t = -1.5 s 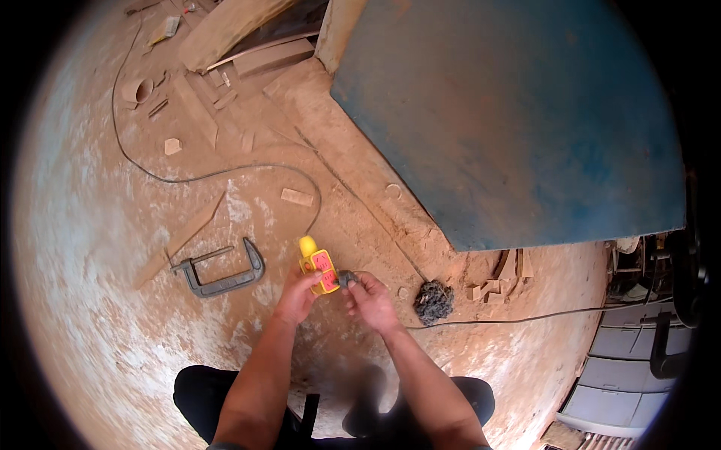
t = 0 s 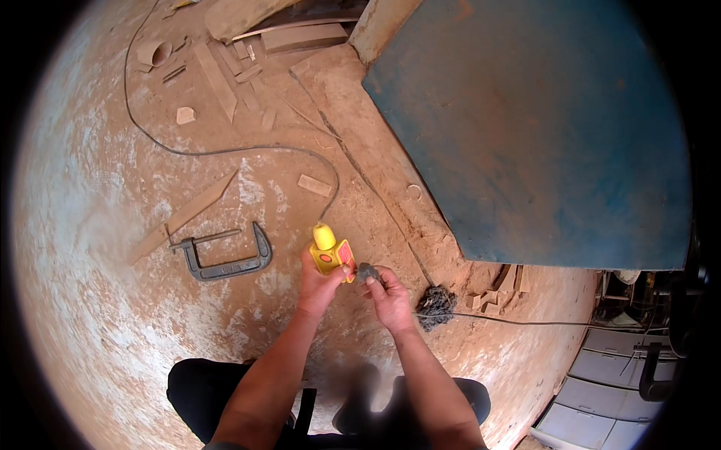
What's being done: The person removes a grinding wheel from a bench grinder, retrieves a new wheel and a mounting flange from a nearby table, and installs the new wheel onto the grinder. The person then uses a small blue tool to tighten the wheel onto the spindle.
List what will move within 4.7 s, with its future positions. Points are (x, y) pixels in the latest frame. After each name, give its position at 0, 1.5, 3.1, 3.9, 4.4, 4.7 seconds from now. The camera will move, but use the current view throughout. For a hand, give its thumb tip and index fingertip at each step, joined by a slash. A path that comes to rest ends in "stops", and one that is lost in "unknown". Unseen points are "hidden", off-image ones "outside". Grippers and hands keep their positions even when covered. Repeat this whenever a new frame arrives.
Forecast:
yellow extension socket: (331, 255) (317, 264) (330, 279) stops
dark power plug with cord: (366, 273) (352, 271) hidden hidden hidden hidden

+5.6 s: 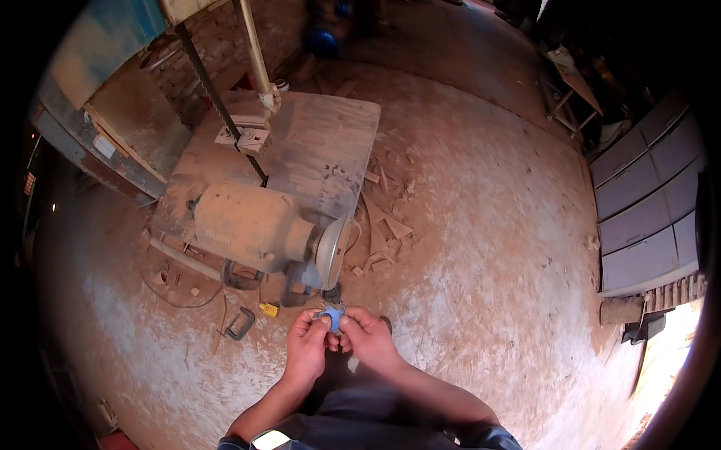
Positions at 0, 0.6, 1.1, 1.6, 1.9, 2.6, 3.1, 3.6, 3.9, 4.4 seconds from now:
small blue cutter bit with metal shank: (333, 317) (329, 305) (327, 301) stops
left hand: (325, 317)/(326, 315) (321, 307)/(321, 305) (320, 304)/(319, 302) (317, 300)/(319, 300) stops
right hand: (342, 319)/(336, 319) (338, 307)/(333, 308) (336, 304)/(333, 303) stops

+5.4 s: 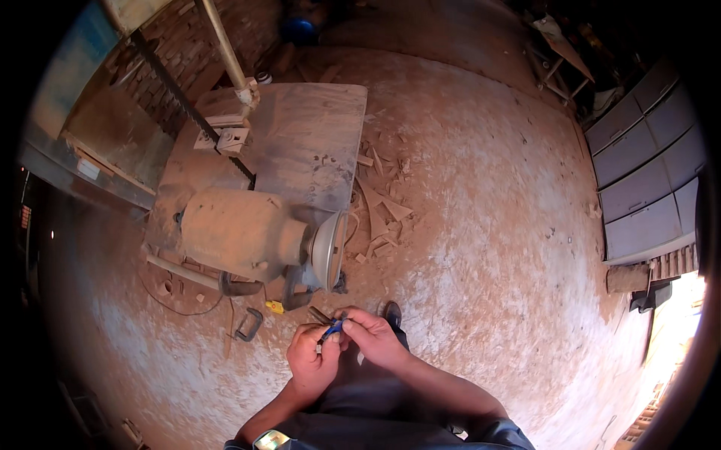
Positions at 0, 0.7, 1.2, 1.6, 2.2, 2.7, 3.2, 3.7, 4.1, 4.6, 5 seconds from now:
small blue cutter bit with metal shank: (331, 327) (334, 313) (328, 302) (325, 301) (325, 301) (325, 302) (325, 301) (324, 302) (324, 303) (334, 328) (338, 329)
left hand: (337, 336)/(330, 330) (328, 316)/(329, 313) (318, 304)/(320, 301) (316, 302)/(318, 299) (315, 302)/(318, 303) (316, 304)/(318, 303) (315, 302)/(318, 303) (316, 303)/(319, 303) (316, 306)/(319, 306) (334, 334)/(328, 329) (338, 336)/(333, 329)
right hand: (344, 324)/(333, 318) (346, 311)/(338, 313) (336, 305)/(335, 302) (334, 303)/(332, 302) (333, 302)/(332, 302) (335, 301)/(331, 301) (334, 300)/(334, 302) (334, 303)/(333, 305) (333, 305)/(333, 307) (347, 327)/(340, 321) (349, 328)/(340, 320)

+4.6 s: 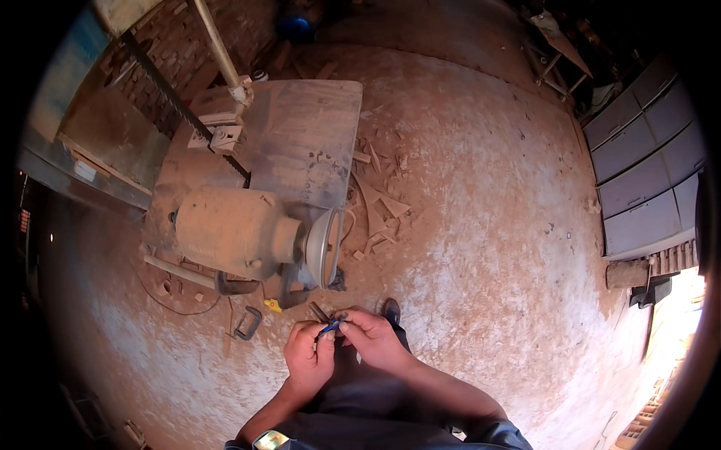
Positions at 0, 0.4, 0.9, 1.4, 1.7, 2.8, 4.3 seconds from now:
small blue cutter bit with metal shank: (330, 326) (334, 327) (328, 309) (323, 301) (321, 300) (321, 300) (327, 320)
left hand: (330, 332)/(324, 327) (334, 334)/(329, 328) (320, 310)/(322, 307) (313, 302)/(315, 301) (311, 300)/(315, 298) (312, 301)/(314, 300) (317, 322)/(319, 318)
right hand: (343, 325)/(336, 318) (345, 326)/(336, 318) (339, 308)/(337, 307) (332, 302)/(332, 300) (332, 299)/(332, 298) (330, 298)/(333, 300) (339, 323)/(339, 320)

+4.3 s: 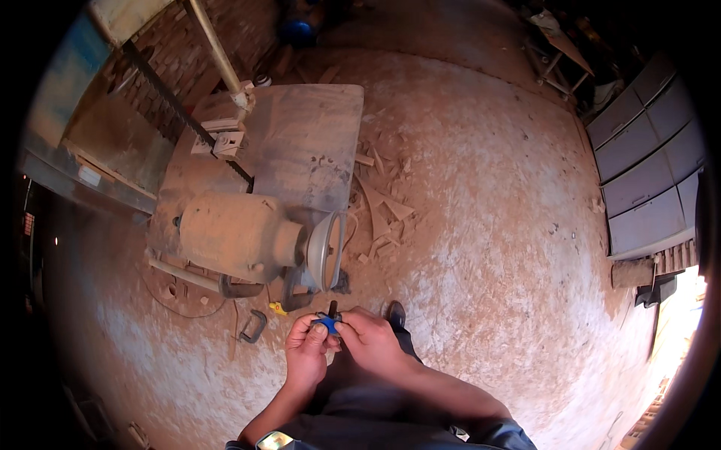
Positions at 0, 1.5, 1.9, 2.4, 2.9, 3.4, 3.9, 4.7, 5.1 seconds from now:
small blue cutter bit with metal shank: (329, 323) (336, 318) (328, 309) (324, 305) stops
left hand: (320, 325)/(321, 321) (329, 319)/(330, 319) (320, 308)/(320, 307) (317, 303)/(318, 304) stops
right hand: (341, 326)/(341, 323) (345, 317)/(347, 319) (338, 306)/(339, 308) (335, 304)/(337, 305) stops

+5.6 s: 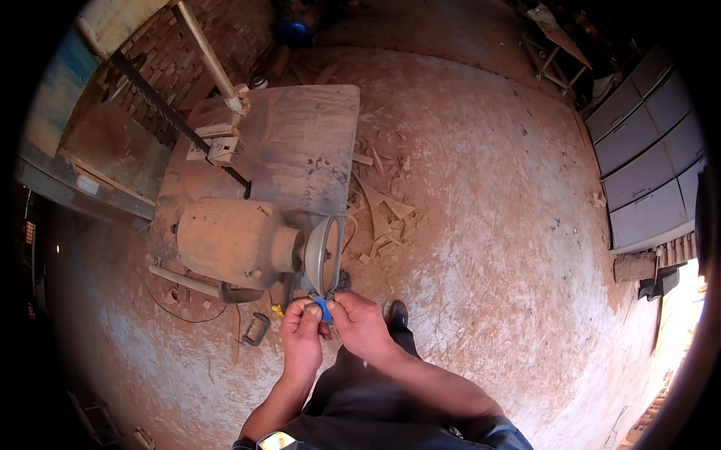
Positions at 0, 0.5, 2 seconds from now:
small blue cutter bit with metal shank: (322, 307) (322, 308) (336, 327)
left hand: (313, 306)/(318, 307) (313, 308)/(318, 309) (338, 337)/(332, 334)
right hand: (332, 304)/(335, 306) (331, 306)/(335, 306) (347, 320)/(335, 317)

